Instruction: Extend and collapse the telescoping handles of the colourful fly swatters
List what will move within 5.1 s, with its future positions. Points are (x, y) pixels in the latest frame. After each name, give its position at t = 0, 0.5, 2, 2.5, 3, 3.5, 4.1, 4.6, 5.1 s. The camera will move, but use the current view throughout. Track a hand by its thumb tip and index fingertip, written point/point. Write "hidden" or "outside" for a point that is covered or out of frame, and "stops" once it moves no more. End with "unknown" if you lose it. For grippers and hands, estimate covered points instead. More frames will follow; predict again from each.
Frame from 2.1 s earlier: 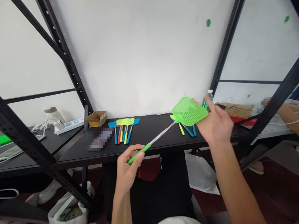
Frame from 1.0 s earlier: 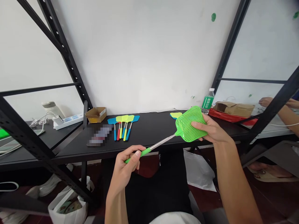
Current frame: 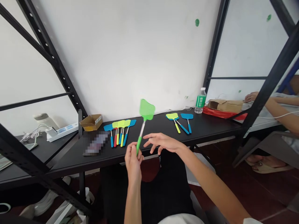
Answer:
green fly swatter: (143, 125) (170, 124) stops
blue fly swatter: (128, 131) (128, 131) (128, 131) (130, 135) (131, 136) (145, 136) (146, 137) (148, 137) (150, 134)
left hand: (136, 144)/(138, 145) (158, 147)/(159, 145) (133, 149)/(132, 144) (133, 150)/(135, 149) (136, 150)/(133, 148) (132, 151)/(133, 150) (133, 150)/(136, 160) (136, 149)/(139, 159) (140, 150)/(141, 154)
right hand: (150, 139)/(145, 139) (166, 127)/(167, 130) (168, 127)/(167, 124) (162, 134)/(160, 132) stops

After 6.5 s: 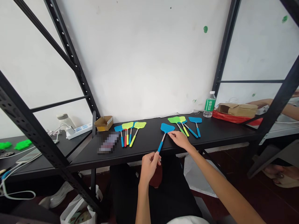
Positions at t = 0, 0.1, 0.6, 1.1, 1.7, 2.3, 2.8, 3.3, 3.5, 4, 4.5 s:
blue fly swatter: (164, 138) (166, 136) (170, 134) (163, 144) (164, 149) (166, 150) (168, 149) (169, 146) (170, 145) (171, 143) (173, 142)
left hand: (158, 153)/(161, 161) (161, 154)/(163, 161) (167, 157)/(165, 158) (165, 149)/(170, 154) (168, 150)/(170, 157) (166, 148)/(175, 157) (165, 147)/(177, 158) (170, 149)/(175, 159) (172, 150)/(175, 159) (174, 151)/(175, 160) (175, 151)/(176, 161)
right hand: (170, 134)/(167, 135) (170, 132)/(168, 136) (171, 124)/(169, 128) (162, 136)/(160, 142) (160, 140)/(163, 140) (163, 137)/(165, 140) (165, 134)/(166, 138) (166, 131)/(168, 136) (167, 130)/(169, 134) (170, 128)/(171, 132) (172, 126)/(173, 130)

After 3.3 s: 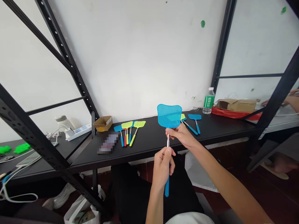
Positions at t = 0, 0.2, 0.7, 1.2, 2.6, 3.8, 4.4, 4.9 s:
blue fly swatter: (168, 144) (169, 143) (171, 141) (172, 140) (173, 139) (166, 143) stops
right hand: (165, 129)/(167, 134) (166, 128)/(168, 132) (169, 126)/(170, 130) (171, 124)/(172, 128) (175, 119)/(174, 127) (162, 140)/(172, 146) (161, 143)/(171, 152) (163, 139)/(174, 148)

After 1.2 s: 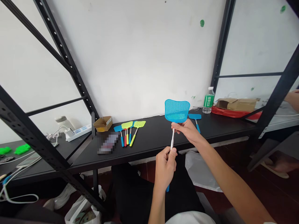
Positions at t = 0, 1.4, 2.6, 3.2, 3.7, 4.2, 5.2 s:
blue fly swatter: (172, 140) (173, 138) (167, 143) (167, 143) (169, 142) (168, 139) (163, 120)
left hand: (175, 148)/(176, 158) (175, 150)/(177, 159) (168, 147)/(171, 158) (167, 147)/(173, 153) (169, 146)/(174, 155) (168, 143)/(174, 151) (155, 131)/(158, 136)
right hand: (171, 124)/(172, 128) (175, 119)/(174, 126) (162, 139)/(173, 146) (162, 142)/(172, 151) (163, 138)/(175, 148) (163, 135)/(174, 144) unknown

